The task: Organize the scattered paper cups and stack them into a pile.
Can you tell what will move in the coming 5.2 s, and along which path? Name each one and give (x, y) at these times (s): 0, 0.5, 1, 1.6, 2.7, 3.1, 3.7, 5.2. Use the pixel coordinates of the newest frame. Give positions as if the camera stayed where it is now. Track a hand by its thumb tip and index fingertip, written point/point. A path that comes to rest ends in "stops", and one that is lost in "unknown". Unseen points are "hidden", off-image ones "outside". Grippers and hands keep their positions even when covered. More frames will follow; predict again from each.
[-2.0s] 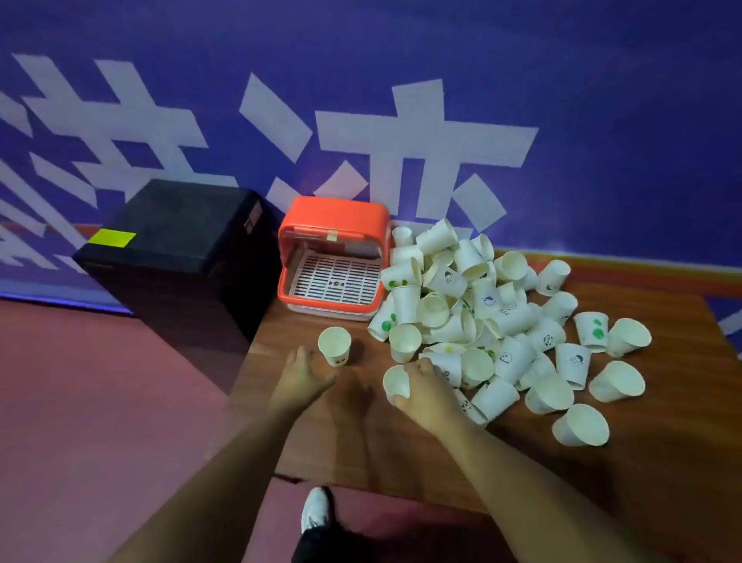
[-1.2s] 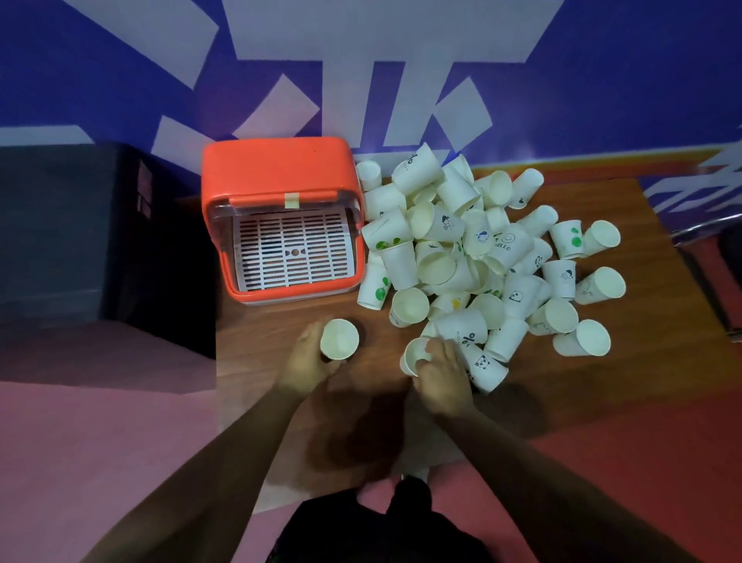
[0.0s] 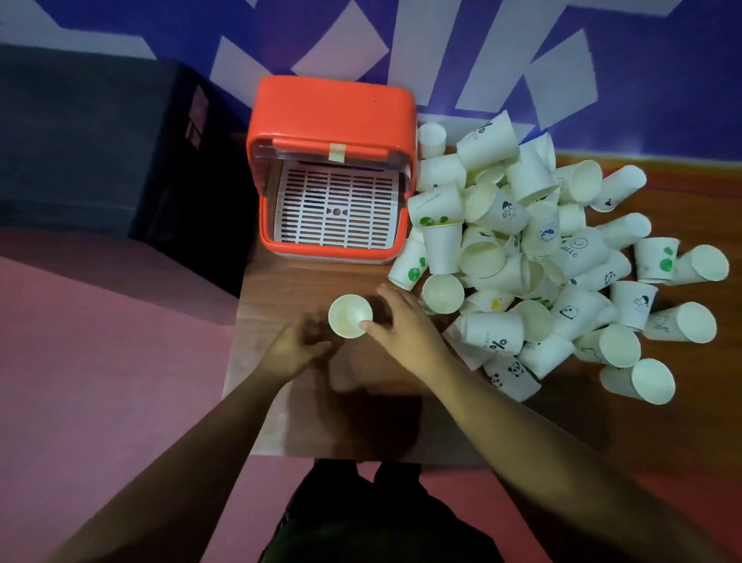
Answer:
white paper cup: (442, 294) (442, 294) (440, 296) (390, 297) hidden hidden hidden hidden
paper cup with percent sign: (493, 332) (504, 329) (484, 332) (482, 320) (350, 298) hidden hidden hidden
white paper cup with dark print: hidden hidden hidden (450, 318) (399, 319) (384, 319) (409, 326) hidden
paper cup with blue logo: (466, 346) (466, 346) (466, 346) (466, 346) (466, 346) (466, 346) (464, 344) (363, 317)
left hand: (326, 348)/(325, 332) (458, 318)/(437, 285) (436, 318)/(430, 310) (404, 322)/(400, 315) (296, 356)/(288, 328) (336, 378)/(336, 366) (405, 348)/(392, 304) (319, 317)/(315, 281)
right hand: (364, 321)/(379, 285) (515, 336)/(539, 331) (520, 335)/(519, 337) (507, 322)/(507, 320) (339, 320)/(349, 268) (389, 317)/(402, 283) (469, 380)/(480, 353) (363, 334)/(383, 286)

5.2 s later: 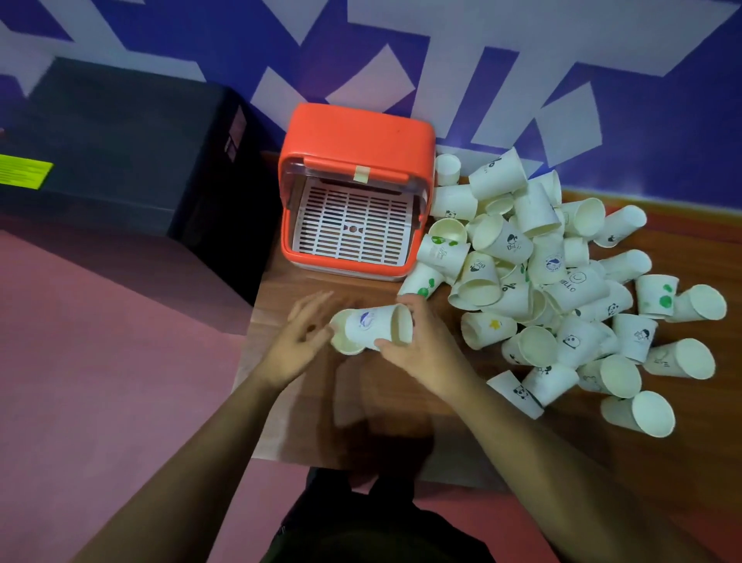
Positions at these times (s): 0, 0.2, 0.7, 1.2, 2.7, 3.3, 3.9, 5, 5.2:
paper cup with blue logo: (378, 326) (352, 330) (346, 326) hidden hidden hidden hidden hidden hidden
paper cup with panda print: (516, 395) (516, 395) (516, 395) (516, 395) (466, 369) (316, 298) (329, 317) hidden hidden
paper cup with black cartoon: (550, 383) (550, 383) (550, 383) (550, 383) (539, 397) (427, 324) (364, 298) hidden hidden
left hand: (334, 325)/(333, 290) (332, 322)/(335, 299) (332, 330)/(336, 312) (320, 383)/(324, 382) (480, 386)/(461, 341) (333, 326)/(308, 274) (325, 349)/(331, 284) (352, 308)/(349, 294) (447, 334)/(446, 324)
right hand: (376, 342)/(397, 299) (346, 350)/(355, 293) (337, 346)/(358, 301) (409, 354)/(424, 328) (533, 402)/(544, 393) (446, 327)/(434, 332) (355, 324)/(367, 315) (427, 352)/(444, 329) (516, 373)/(531, 357)

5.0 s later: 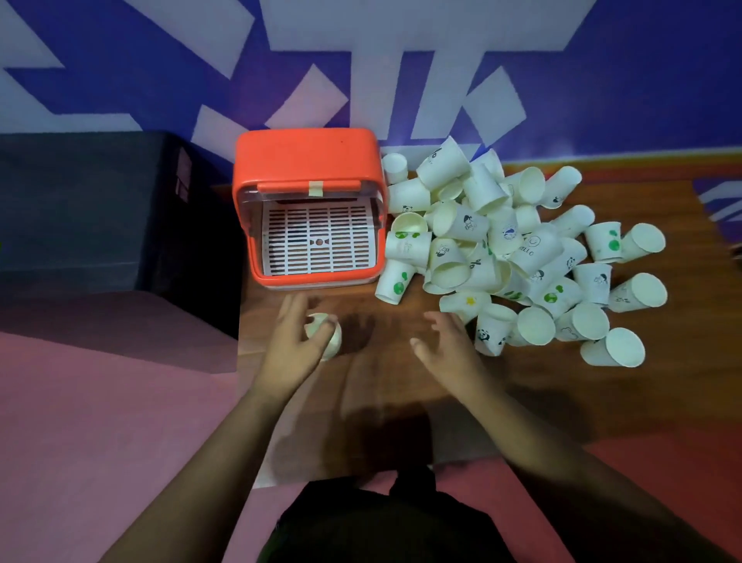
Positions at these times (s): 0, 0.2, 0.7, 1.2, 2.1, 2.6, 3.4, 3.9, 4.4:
paper cup with panda print: (494, 330) (494, 330) (499, 328) (484, 319) (314, 335) hidden hidden hidden hidden
paper cup with heart drawing: (532, 326) (532, 326) (536, 330) (517, 309) (366, 310) (314, 323) hidden hidden hidden
white paper cup with small print: (448, 263) (448, 263) (448, 263) (448, 263) (448, 263) (448, 263) (448, 263) (450, 265) (465, 263)
white paper cup with black print: hidden hidden hidden hidden hidden (467, 273) (491, 270) (504, 268) (534, 263)
left hand: (332, 316)/(327, 304) (427, 320)/(423, 311) (496, 340)/(482, 336) (487, 318)/(469, 293) (326, 363)/(307, 313) (299, 335)/(301, 304) (398, 277)/(395, 261) (440, 267)/(433, 262) (457, 251)/(450, 260)
right hand: (412, 341)/(423, 316) (497, 340)/(507, 323) (538, 351)/(537, 353) (517, 313)/(513, 319) (365, 309)/(381, 284) (309, 346)/(320, 296) (459, 288)/(476, 261) (495, 299)/(497, 287) (522, 276)/(523, 271)

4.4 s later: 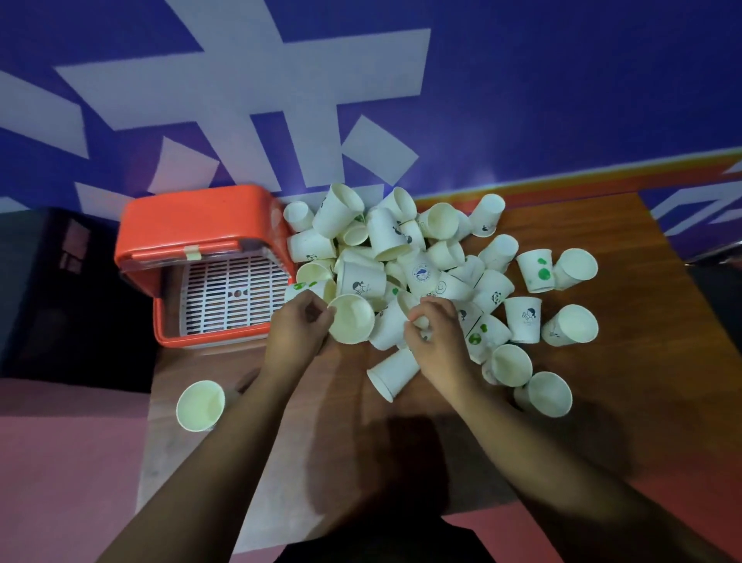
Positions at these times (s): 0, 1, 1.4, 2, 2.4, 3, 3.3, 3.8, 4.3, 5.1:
white paper cup with small print: (350, 318) (163, 381) (194, 403) hidden hidden hidden hidden hidden hidden hidden
white paper cup with black print: (394, 323) (220, 380) (162, 390) (157, 417) hidden hidden hidden hidden hidden hidden
paper cup with yellow star: (394, 373) (394, 373) (394, 373) (394, 373) (394, 373) (394, 373) (464, 421) (492, 384) (451, 378) (178, 387)
white paper cup: (545, 395) (545, 395) (545, 395) (545, 395) (545, 395) (545, 395) (545, 395) (545, 395) (536, 393) (278, 375)
left hand: (333, 309)/(325, 319) (167, 400)/(150, 357) (202, 429)/(184, 386) (174, 409)/(189, 388) (162, 398)/(161, 386) (441, 409)/(441, 397) (465, 413)/(460, 417) (507, 421)/(492, 385) (488, 395)/(462, 376) (162, 423)/(126, 379)
right hand: (410, 327)/(409, 323) (267, 354)/(276, 361) (215, 377)/(224, 363) (195, 429)/(201, 374) (223, 419)/(251, 370) (492, 430)/(503, 425) (481, 430)/(473, 437) (546, 370)/(508, 413) (529, 416)/(555, 368) (262, 409)/(282, 343)

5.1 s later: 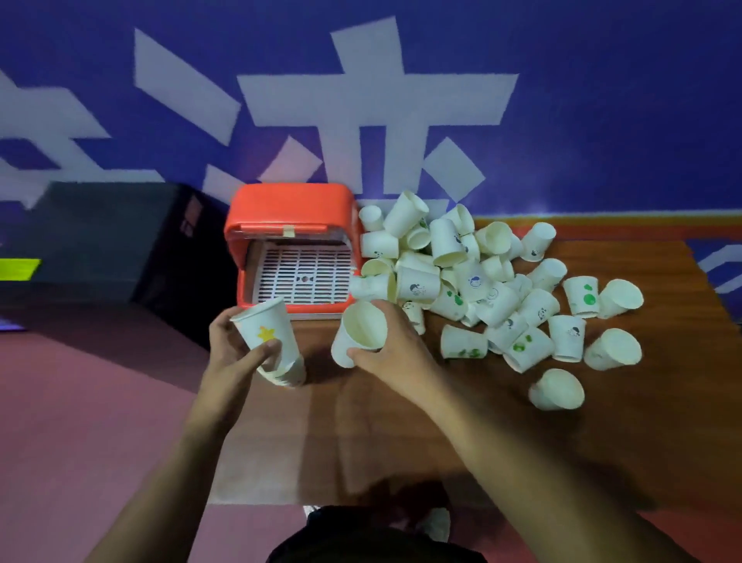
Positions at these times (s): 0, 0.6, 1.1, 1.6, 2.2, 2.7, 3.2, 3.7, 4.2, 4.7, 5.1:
paper cup with yellow star: (268, 334) (213, 328) (259, 336) (273, 352) hidden hidden hidden hidden hidden hidden hidden
white paper cup: (359, 332) (276, 359) hidden hidden hidden hidden hidden hidden hidden hidden hidden
paper cup with green dots: (365, 322) (365, 322) (365, 322) (365, 322) (365, 321) (370, 329) (352, 364) (258, 334) (283, 355) hidden hidden
paper cup with green globe print: (372, 287) (372, 287) (372, 287) (372, 287) (372, 287) (372, 291) (372, 285) (330, 315) (310, 315) (275, 343) (284, 351)
left hand: (274, 345)/(247, 309) (216, 344)/(199, 308) (255, 359)/(254, 314) (262, 369)/(261, 329) (359, 322)/(348, 313) (376, 336)/(358, 320) (363, 368)/(344, 337) (266, 354)/(230, 318) (275, 376)/(258, 329) (267, 377)/(265, 340) (264, 376)/(269, 348)
right hand: (348, 353)/(368, 304) (260, 389)/(279, 328) (265, 347)/(271, 319) (284, 360)/(297, 333) (398, 303)/(407, 291) (391, 288)/(389, 292) (389, 290)/(392, 297) (343, 310)/(346, 313) (314, 313)/(315, 314) (271, 363)/(271, 355) (263, 375)/(275, 337)

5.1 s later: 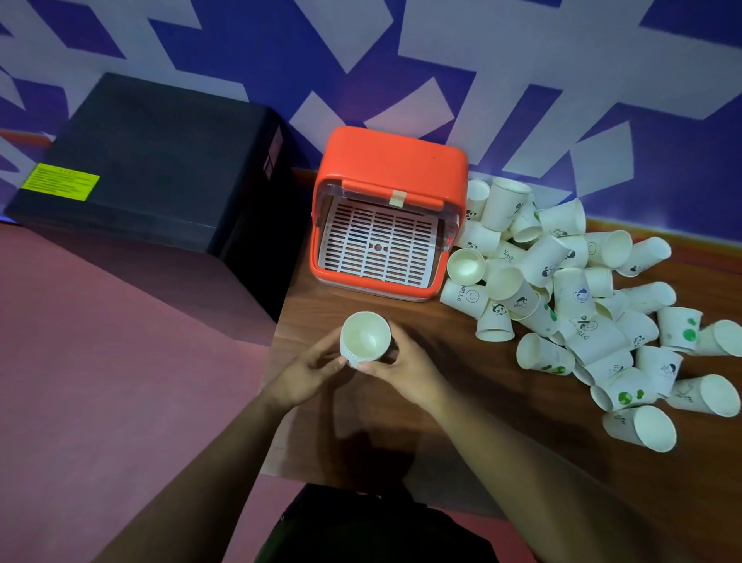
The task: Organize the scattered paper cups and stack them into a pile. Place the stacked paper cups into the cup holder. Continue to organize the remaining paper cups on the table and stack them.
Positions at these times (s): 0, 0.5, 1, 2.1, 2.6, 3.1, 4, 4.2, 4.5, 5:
white paper cup, base of a stack: (364, 342) (361, 238) (361, 241) (355, 215) stops
white paper cup with cartoon print: (511, 290) (511, 290) (511, 290) (511, 290) (511, 290) (526, 299) (471, 344) (466, 343) (486, 347) (486, 347)
paper cup with green dots: hidden hidden hidden hidden hidden hidden (524, 303) (535, 306) (513, 327) (479, 327)
left hand: (344, 361)/(348, 328) (345, 253)/(347, 228) (345, 254)/(353, 233) (340, 239)/(340, 225) (442, 301)/(441, 296) (521, 303)/(514, 311) (477, 367)/(481, 323) (470, 369)/(470, 323) (501, 351)/(473, 295) (486, 350)/(478, 311)
right hand: (355, 368)/(367, 323) (354, 259)/(371, 224) (354, 261)/(366, 227) (361, 238)/(376, 223) (513, 315)/(521, 295) (528, 318)/(534, 293) (529, 320)/(537, 294) (536, 323)/(545, 297) (513, 349)/(522, 317) (530, 370)/(542, 333)

